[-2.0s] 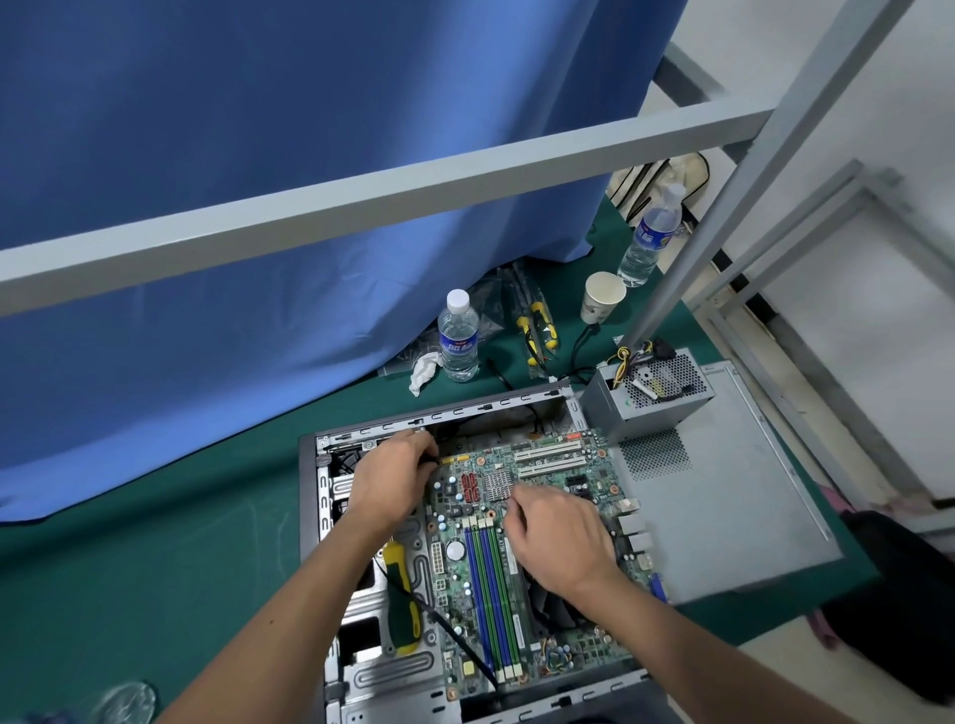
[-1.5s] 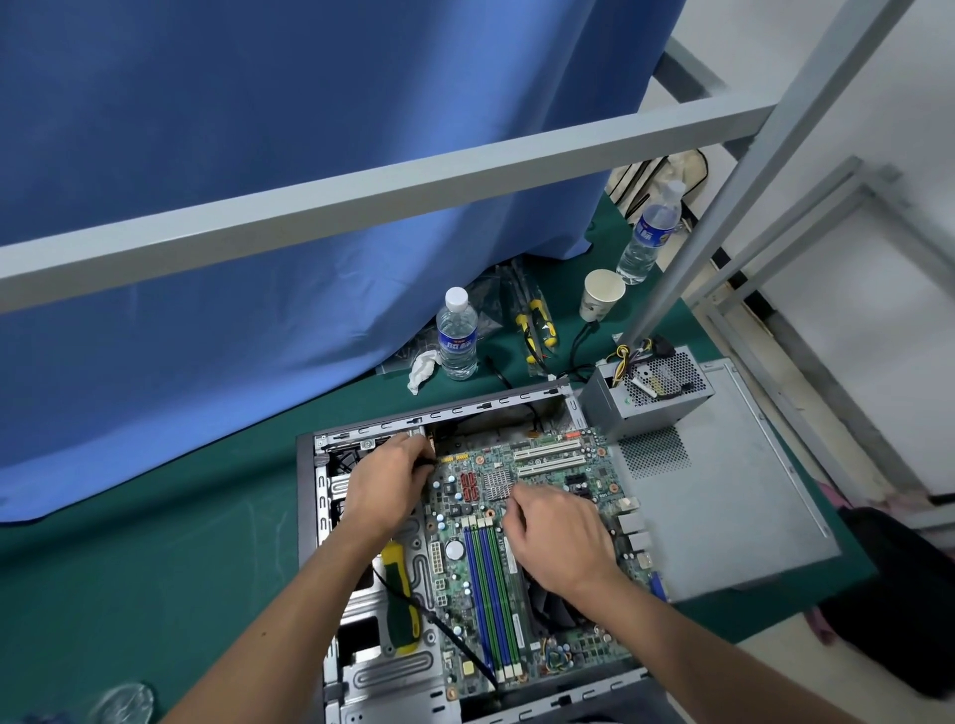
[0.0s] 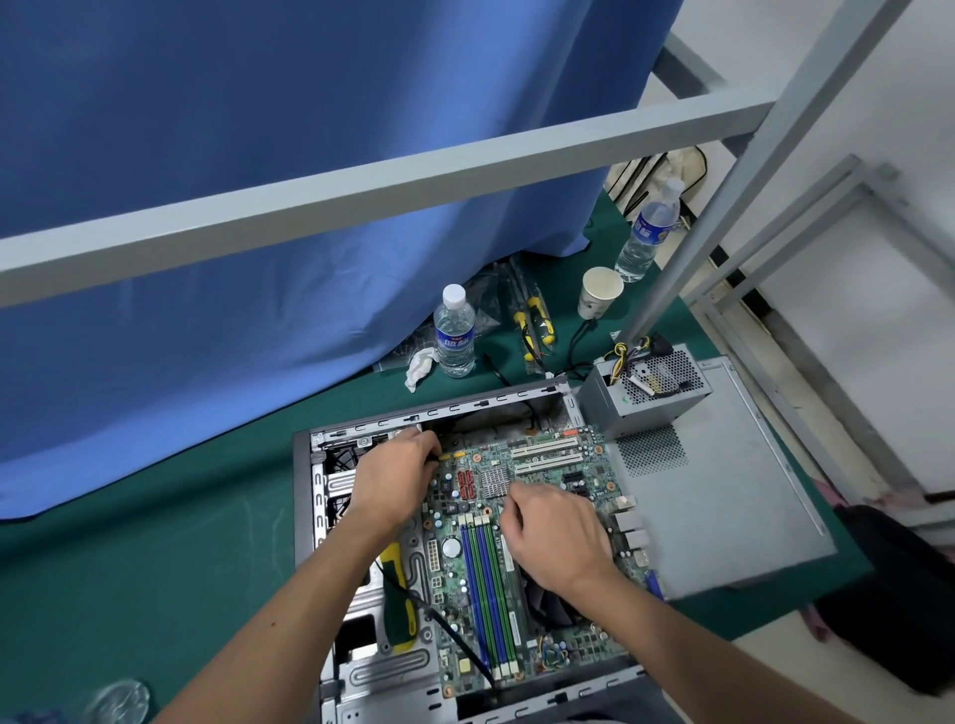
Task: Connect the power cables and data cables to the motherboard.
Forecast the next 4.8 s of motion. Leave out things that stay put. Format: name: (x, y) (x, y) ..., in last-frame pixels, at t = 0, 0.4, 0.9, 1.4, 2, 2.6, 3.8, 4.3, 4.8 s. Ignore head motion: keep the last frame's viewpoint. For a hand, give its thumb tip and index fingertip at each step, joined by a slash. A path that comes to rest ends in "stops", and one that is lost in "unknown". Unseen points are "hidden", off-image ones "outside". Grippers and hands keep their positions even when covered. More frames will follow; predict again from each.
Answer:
green motherboard with CPU fan: (531, 558) (531, 558) (531, 557) (529, 557) (530, 552) (532, 555) (551, 550) (559, 556) (551, 567)
short black cable with white tag: (649, 375) (649, 375) (649, 375) (649, 375) (649, 375) (649, 375) (654, 377) (710, 379) (735, 488)
long black cable with white tag: (415, 599) (414, 598) (421, 593) (422, 584) (422, 593) (423, 590) (433, 585) stops
left hand: (432, 453)/(435, 447) (426, 454)/(430, 450) (411, 458)/(420, 463) (431, 449)/(427, 448) (425, 452)/(424, 455) (420, 453)/(427, 452) (594, 485)/(560, 464) (587, 488)/(556, 481) (661, 567)/(675, 531)
right hand: (509, 493)/(508, 511) (508, 493)/(507, 511) (509, 494)/(508, 511) (509, 493)/(506, 508) (508, 495)/(506, 510) (511, 496)/(508, 511) (681, 416)/(667, 372) (707, 392)/(697, 391) (729, 485)/(709, 485)

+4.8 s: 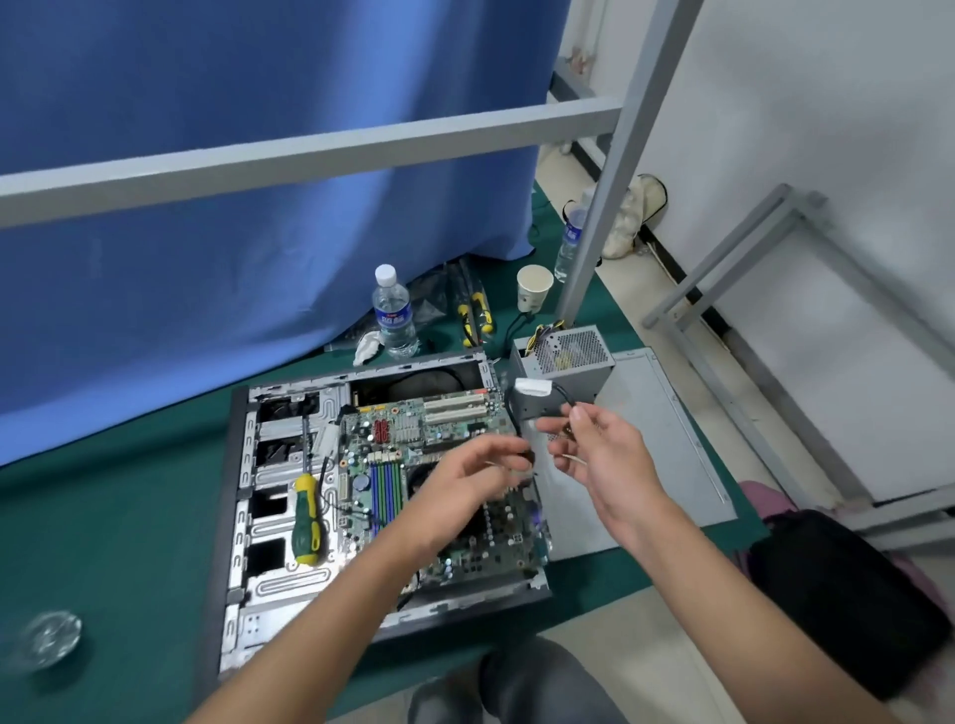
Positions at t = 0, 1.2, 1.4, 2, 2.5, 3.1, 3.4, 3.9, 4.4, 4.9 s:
short black cable with white tag: (564, 400) (561, 517) (549, 516) (541, 517) (530, 513) (522, 515) stops
left hand: (509, 473)/(527, 446) (517, 541)/(507, 558) (521, 549)/(512, 555) (511, 522)/(499, 516) (464, 465)/(451, 446) (464, 466)/(448, 458) stops
right hand: (574, 410)/(559, 411) (556, 539)/(550, 526) (549, 532)/(539, 520) (541, 529)/(532, 524) (534, 527)/(529, 522) (527, 533)/(525, 526) (522, 534)/(524, 532) stops

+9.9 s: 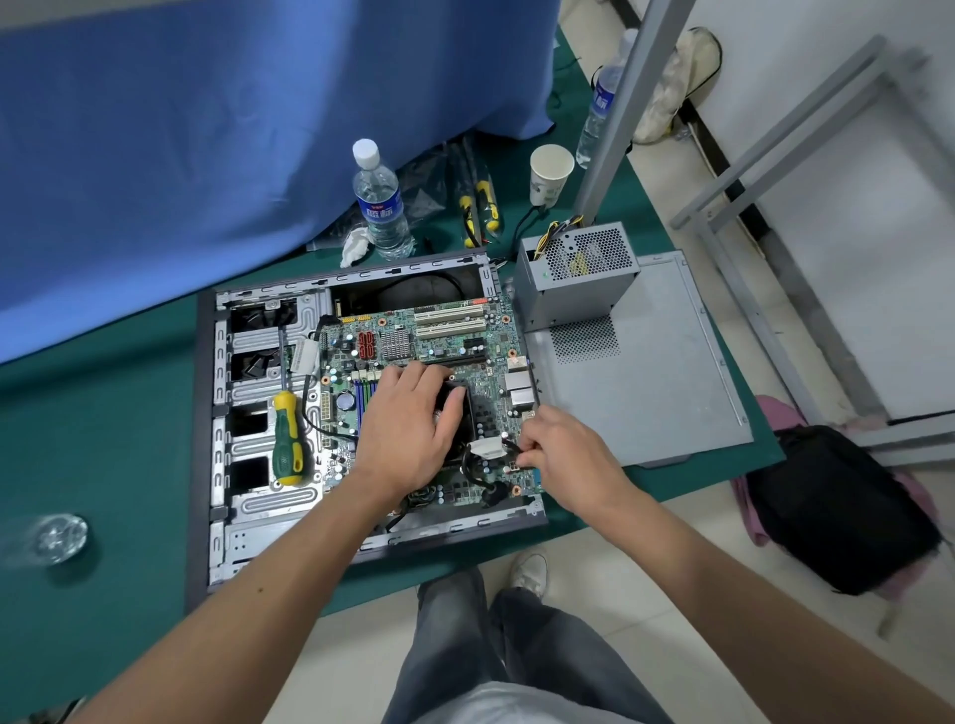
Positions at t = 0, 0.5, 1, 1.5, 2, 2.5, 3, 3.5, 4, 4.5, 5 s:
green motherboard with CPU fan: (428, 399) (429, 400) (431, 407) (429, 417) (426, 418) (419, 414) (419, 412) (453, 368) (431, 381) (413, 382) (413, 393)
short black cable with white tag: (510, 446) (516, 446) (534, 496) (532, 484) (517, 486) stops
left hand: (456, 386)/(443, 379) (456, 386)/(443, 378) (456, 386)/(440, 378) (456, 399)/(427, 363) (392, 409)/(381, 384) (361, 424)/(319, 410) (405, 416)/(390, 423) (415, 407)/(417, 353) (410, 454)/(394, 373) (400, 440)/(370, 382) (394, 442)/(382, 386)
right hand: (519, 456)/(519, 456) (514, 457)/(519, 439) (568, 479)/(537, 458) (535, 443)/(529, 456) (515, 396)/(505, 394) (469, 417)/(454, 380) (462, 396)/(452, 376) (465, 369)/(468, 357) (423, 387)/(421, 366) (404, 390)/(405, 368) (431, 405)/(419, 381)

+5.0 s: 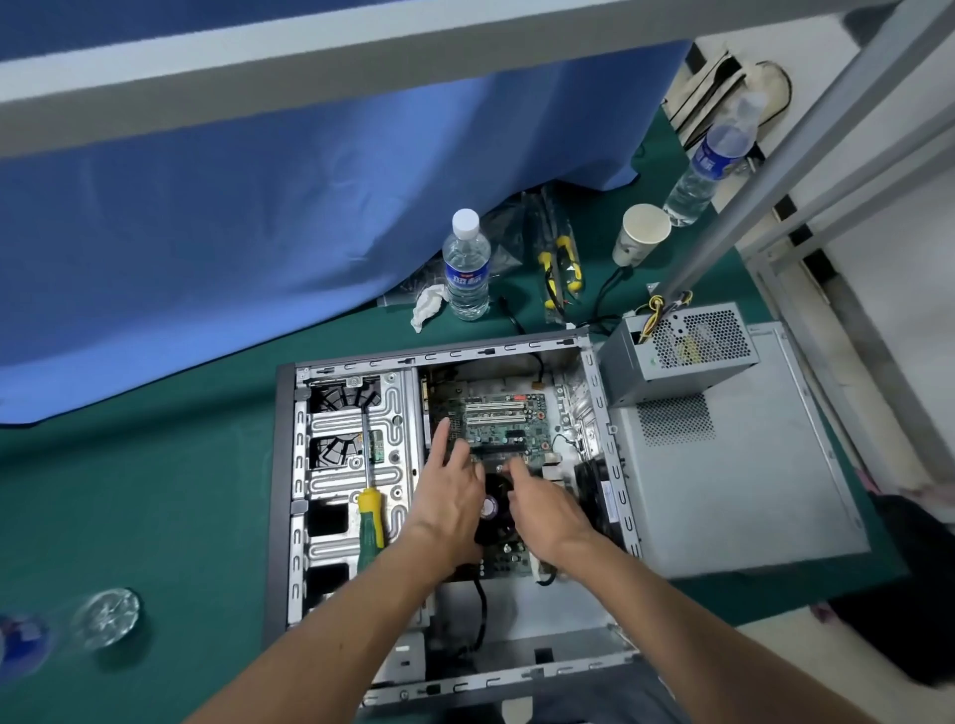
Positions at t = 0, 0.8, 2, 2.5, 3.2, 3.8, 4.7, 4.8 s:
green motherboard with CPU fan: (500, 484) (491, 481) (493, 479) (490, 480) (489, 478) (490, 481) (495, 471) (499, 461)
black cable with orange connector: (539, 373) (539, 373) (545, 373) (532, 395) (547, 386) stops
left hand: (479, 541)/(464, 472) (490, 544)/(476, 468) (497, 534)/(484, 462) (494, 536)/(483, 467) (494, 527)/(486, 456) (495, 534)/(488, 453) (507, 520)/(494, 455) (517, 512)/(495, 450)
right hand: (521, 501)/(506, 470) (543, 498)/(519, 462) (532, 414)/(545, 374) (521, 415)/(530, 395) (495, 414)/(450, 384) (564, 335)/(553, 333) (545, 340)/(555, 331) (546, 340)/(555, 332)

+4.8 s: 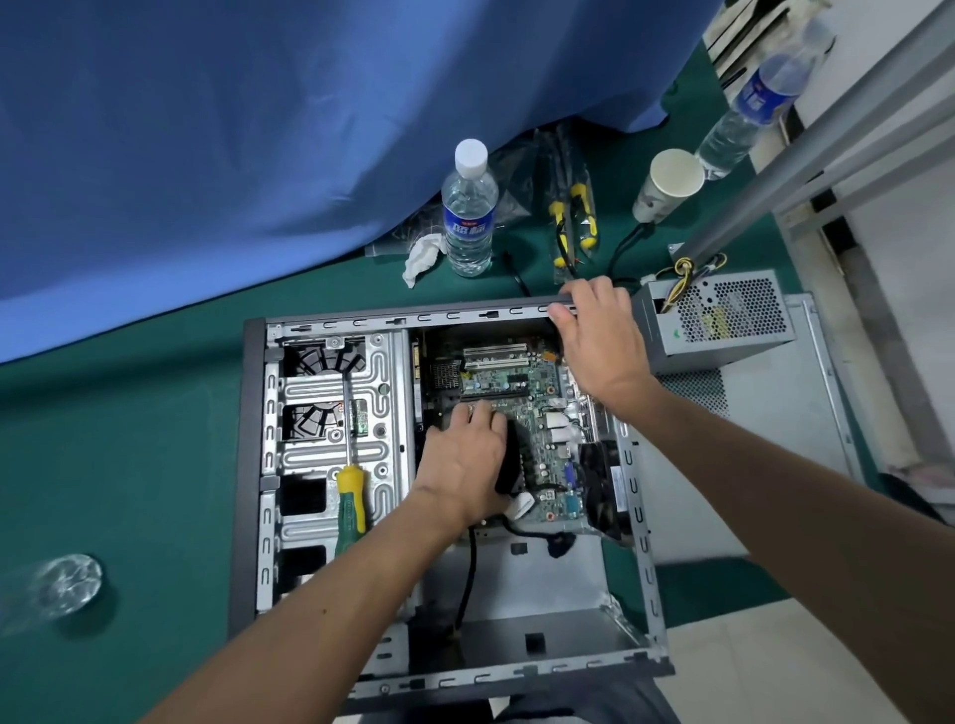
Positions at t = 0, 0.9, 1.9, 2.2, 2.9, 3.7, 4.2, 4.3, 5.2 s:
short black cable with white tag: (522, 531) (522, 531) (522, 531) (522, 531) (522, 531) (522, 531) (522, 531) (522, 531) (655, 639)
left hand: (514, 493)/(493, 425) (527, 492)/(518, 419) (506, 488)/(527, 401) (510, 494)/(521, 402) (504, 483)/(511, 406) (544, 444)/(524, 382) (543, 422)/(527, 397) (542, 425)/(528, 400) (552, 527)/(552, 527)

